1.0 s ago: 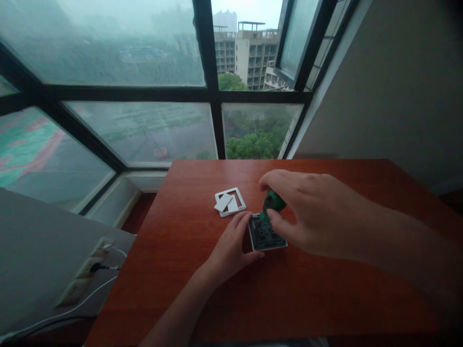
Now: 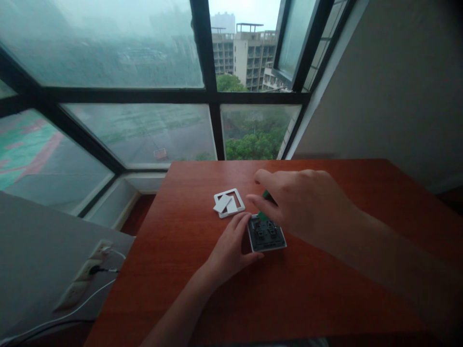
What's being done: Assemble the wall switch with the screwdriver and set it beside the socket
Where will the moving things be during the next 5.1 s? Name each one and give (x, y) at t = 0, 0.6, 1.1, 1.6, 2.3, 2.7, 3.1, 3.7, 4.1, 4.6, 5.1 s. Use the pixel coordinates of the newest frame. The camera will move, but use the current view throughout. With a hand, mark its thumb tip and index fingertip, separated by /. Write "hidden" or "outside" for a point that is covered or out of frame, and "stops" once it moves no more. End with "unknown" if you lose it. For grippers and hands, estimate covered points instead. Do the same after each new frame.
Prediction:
green-handled screwdriver: (267, 200) (265, 203) (260, 202) (259, 200) (256, 204) (257, 206) (259, 205) (266, 199) (269, 197) (265, 198) (265, 204)
right hand: (257, 195)/(267, 191) (262, 205)/(254, 196) (251, 194)/(258, 190) (247, 194)/(253, 184) (253, 211)/(245, 199) (256, 211)/(250, 202) (254, 207)/(252, 198) (257, 200)/(263, 191) (262, 191)/(267, 186) (260, 198)/(259, 193) (263, 206)/(258, 199)

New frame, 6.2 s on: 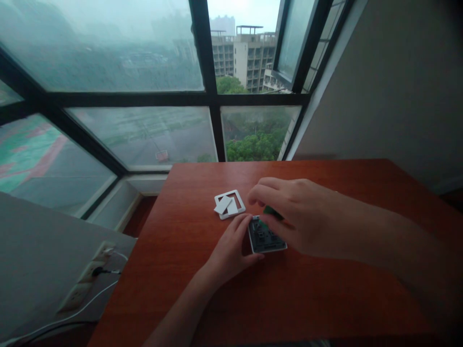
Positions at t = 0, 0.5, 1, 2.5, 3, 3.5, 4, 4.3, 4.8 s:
green-handled screwdriver: (268, 211) (262, 206) (258, 203) (275, 203) (286, 205) (287, 205) (283, 209) (282, 209) (287, 207)
white rocker plate: (223, 205) (223, 205) (223, 205) (223, 205) (223, 205) (223, 205) (221, 204) (221, 204) (255, 217)
left hand: (261, 257)/(257, 217) (261, 257)/(257, 218) (260, 258)/(258, 219) (260, 257)/(256, 216) (255, 254)/(252, 215) (239, 229)/(238, 210) (220, 209)/(215, 204) (219, 208)/(217, 207) (252, 222)/(249, 223)
right hand: (269, 215)/(259, 213) (257, 207)/(255, 202) (246, 201)/(261, 199) (263, 205)/(267, 200) (297, 208)/(291, 204) (284, 211)/(284, 211) (277, 216)/(276, 219) (277, 216)/(276, 219) (280, 213)/(279, 217)

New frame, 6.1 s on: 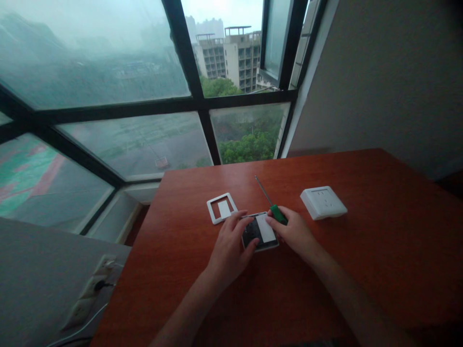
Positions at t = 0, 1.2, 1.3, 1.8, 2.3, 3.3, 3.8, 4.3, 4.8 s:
white rocker plate: (224, 209) (224, 209) (224, 209) (224, 209) (224, 209) (228, 214) (240, 223) (251, 231) (252, 232)
left hand: (253, 240)/(255, 221) (259, 232)/(260, 216) (259, 233)/(260, 217) (258, 233)/(260, 218) (256, 233)/(262, 220) (228, 211)/(228, 204) (238, 218)/(236, 211) (246, 227)/(246, 221) (244, 224)/(244, 215)

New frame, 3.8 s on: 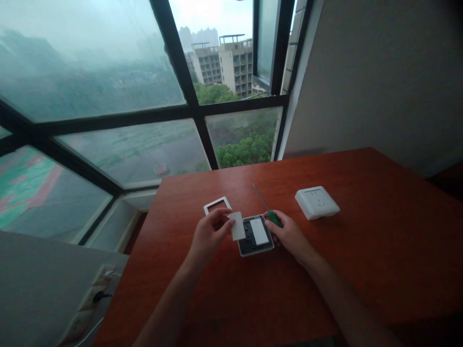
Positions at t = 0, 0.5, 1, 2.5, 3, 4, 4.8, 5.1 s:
white rocker plate: (237, 227) (248, 234) (249, 234) (246, 235) stops
white square switch frame: (218, 209) (218, 209) (218, 209) (221, 214) (228, 214) (252, 233) stops
left hand: (235, 222)/(233, 214) (244, 230)/(244, 224) (241, 227)/(241, 218) (227, 224)/(222, 204) (231, 226)/(226, 204) (257, 253)/(252, 222) (253, 252)/(241, 214) (248, 253)/(239, 217)

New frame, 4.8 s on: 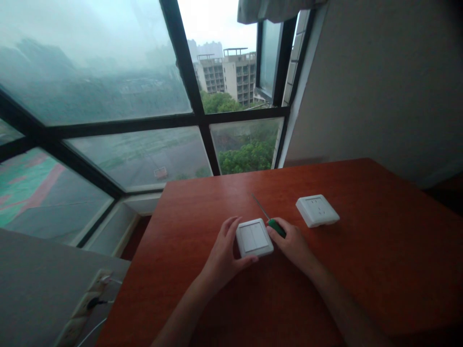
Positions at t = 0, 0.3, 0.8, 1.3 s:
green-handled screwdriver: (271, 221) (270, 225) (325, 240) (324, 252)
square wall switch base: (255, 239) (255, 240) (286, 216) (291, 213)
white rocker plate: (259, 235) (259, 235) (290, 212) (296, 209)
white rocker plate: (247, 238) (248, 238) (280, 214) (286, 210)
white square switch frame: (254, 237) (254, 238) (285, 214) (291, 210)
left hand: (254, 258)/(243, 220) (249, 260)/(241, 223) (285, 233)/(274, 202) (286, 228)/(275, 199)
right hand: (268, 227)/(267, 227) (269, 232)/(267, 229) (331, 249)/(323, 244) (334, 261)/(325, 249)

